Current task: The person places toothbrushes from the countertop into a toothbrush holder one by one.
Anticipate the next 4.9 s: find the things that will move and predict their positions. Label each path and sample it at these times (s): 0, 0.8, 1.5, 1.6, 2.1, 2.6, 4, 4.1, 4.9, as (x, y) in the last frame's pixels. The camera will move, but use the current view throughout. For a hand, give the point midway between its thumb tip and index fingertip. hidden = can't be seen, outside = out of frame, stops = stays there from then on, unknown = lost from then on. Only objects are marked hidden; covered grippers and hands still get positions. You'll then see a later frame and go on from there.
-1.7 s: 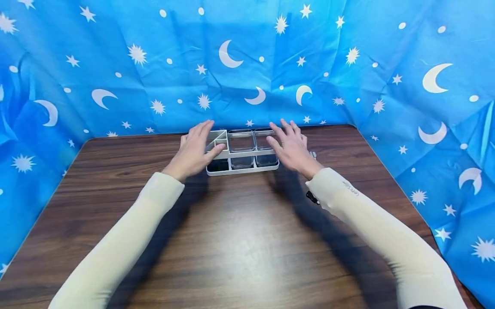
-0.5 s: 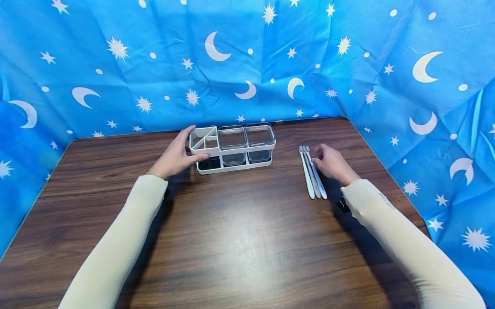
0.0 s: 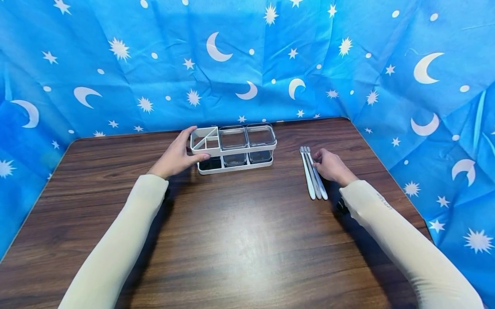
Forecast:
white toothbrush: (318, 173) (318, 173) (325, 157) (323, 151) (299, 126) (268, 111) (208, 121) (207, 123) (206, 139)
right hand: (313, 160) (313, 164) (321, 147) (319, 142) (296, 119) (266, 106) (203, 116) (202, 118) (198, 133)

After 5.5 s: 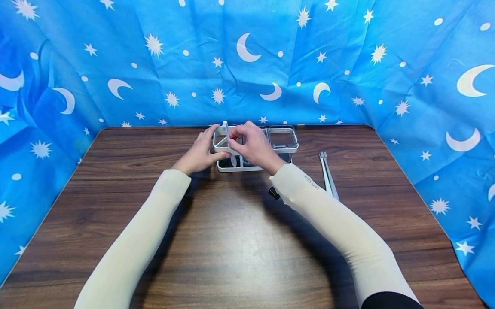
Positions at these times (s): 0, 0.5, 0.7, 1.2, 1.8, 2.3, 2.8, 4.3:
right hand: (224, 140) (224, 144) (228, 142) (253, 136) (281, 130) (303, 135) (319, 138) (328, 170)

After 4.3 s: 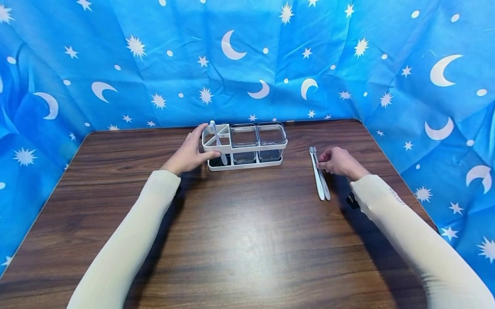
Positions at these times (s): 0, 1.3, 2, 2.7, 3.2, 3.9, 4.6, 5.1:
gray toothbrush: (322, 174) (330, 166) (328, 143) (321, 129) (310, 122) (275, 115) (240, 117) (227, 123)
right hand: (317, 164) (326, 158) (327, 134) (319, 127) (307, 118) (273, 111) (237, 113) (221, 122)

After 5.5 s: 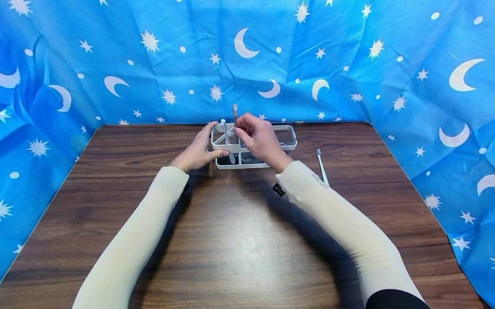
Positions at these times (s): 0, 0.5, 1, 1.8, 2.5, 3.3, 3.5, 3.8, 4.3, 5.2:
gray toothbrush: (236, 130) (237, 138) (236, 140) stops
right hand: (231, 128) (232, 135) (231, 139) (232, 138) (249, 133) (284, 124) (293, 125) (304, 130) (310, 139) (318, 152)

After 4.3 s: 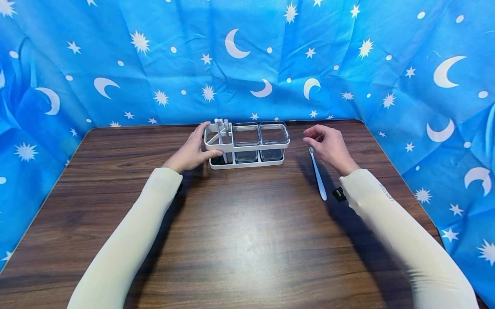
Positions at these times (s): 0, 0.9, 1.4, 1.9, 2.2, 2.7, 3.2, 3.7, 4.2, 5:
white toothbrush: (318, 174) (318, 174) (318, 174) (318, 174) (318, 174) (319, 174) (322, 160) (319, 143) (315, 135) (313, 129)
right hand: (303, 137) (310, 150) (314, 156) (313, 161) (313, 162) (314, 163) (318, 151) (316, 136) (313, 129) (310, 124)

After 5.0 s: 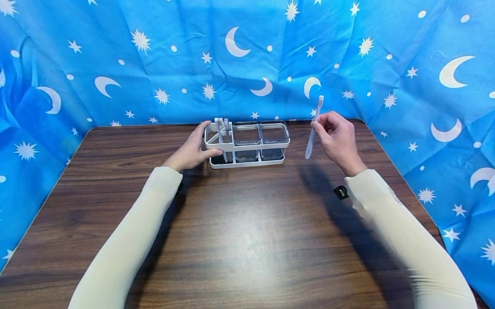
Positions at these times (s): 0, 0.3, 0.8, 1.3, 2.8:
white toothbrush: (314, 128) (313, 127) (308, 120) (288, 114) (231, 138)
right hand: (311, 123) (311, 122) (306, 117) (287, 107) (226, 134)

